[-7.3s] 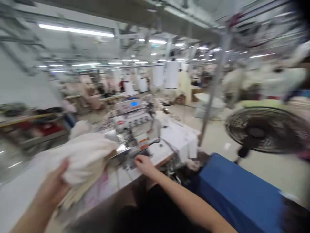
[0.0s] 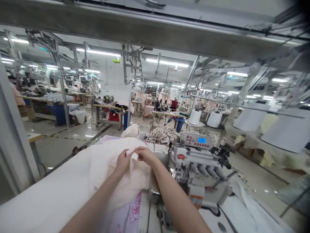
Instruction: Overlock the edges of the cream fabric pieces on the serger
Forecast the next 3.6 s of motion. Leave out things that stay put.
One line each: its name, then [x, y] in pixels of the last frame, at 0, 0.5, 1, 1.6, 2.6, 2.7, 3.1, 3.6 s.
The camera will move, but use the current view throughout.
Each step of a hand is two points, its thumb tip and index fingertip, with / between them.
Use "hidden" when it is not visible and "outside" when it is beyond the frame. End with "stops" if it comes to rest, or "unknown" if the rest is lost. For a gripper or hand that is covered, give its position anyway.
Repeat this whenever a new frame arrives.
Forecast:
cream fabric piece: [92, 178] [87, 187] [92, 182] [102, 188] [106, 232] [108, 227] outside [138, 189]
left hand: [135, 150]/[134, 152] [130, 148]/[131, 149] [132, 147]/[133, 147] [124, 137]/[124, 138] [111, 135]/[103, 134] [114, 138]/[104, 136] [163, 147]/[163, 147] [179, 189]/[177, 190]
right hand: [137, 153]/[136, 152] [133, 149]/[133, 150] [134, 147]/[135, 148] [129, 154]/[130, 153] [153, 180]/[159, 186] [151, 179]/[156, 185] outside/[136, 229] [187, 211]/[184, 199]

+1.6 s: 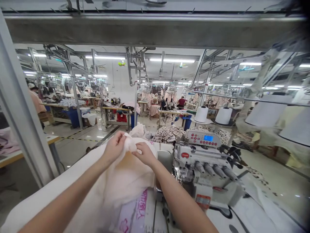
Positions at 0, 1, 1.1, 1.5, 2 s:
cream fabric piece: [107, 184] [106, 222] [108, 218] [115, 226] [140, 186]
left hand: [126, 136]/[126, 137] [111, 134]/[105, 134] [114, 137]/[106, 136] [163, 145]/[163, 145] [182, 189]/[180, 189]
right hand: [132, 153]/[133, 152] [150, 177]/[155, 183] [148, 176]/[154, 182] outside/[136, 224] [190, 210]/[187, 199]

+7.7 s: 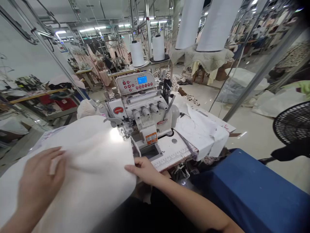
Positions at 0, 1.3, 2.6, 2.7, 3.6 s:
cream fabric piece: [80, 172] [78, 163] [77, 157] [76, 157] [65, 167]
left hand: [67, 158]/[66, 153] [121, 158]/[130, 147] [122, 156]/[131, 146] [121, 157]/[130, 147] [115, 191]/[120, 186]
right hand: [126, 168]/[128, 172] [122, 170]/[128, 175] [119, 171]/[123, 172] [122, 168]/[129, 173] [132, 192]/[119, 193]

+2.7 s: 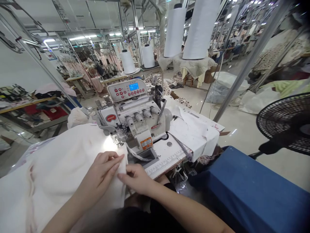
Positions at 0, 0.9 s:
cream fabric piece: [65, 172] [52, 184]
left hand: [115, 166]/[125, 155] [110, 204]/[115, 198]
right hand: [117, 177]/[125, 183] [128, 203]/[114, 206]

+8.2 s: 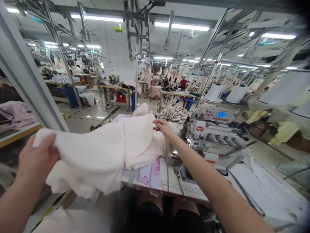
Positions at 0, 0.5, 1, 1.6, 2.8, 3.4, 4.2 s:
cream fabric piece: [104, 148] [132, 148] [142, 144] [158, 164] [191, 166] [170, 163] [169, 156]
left hand: [59, 134]/[54, 130] [170, 134]/[166, 132] [175, 139]/[178, 137] [181, 123]/[177, 122] [168, 93]/[157, 90] [182, 76]/[178, 77] [196, 152]/[193, 154]
right hand: [156, 124]/[152, 124] [184, 141]/[180, 135] [184, 137]/[183, 138] [180, 133]/[178, 131] [223, 161]/[237, 174] [203, 168]/[199, 155] [196, 155]/[194, 156]

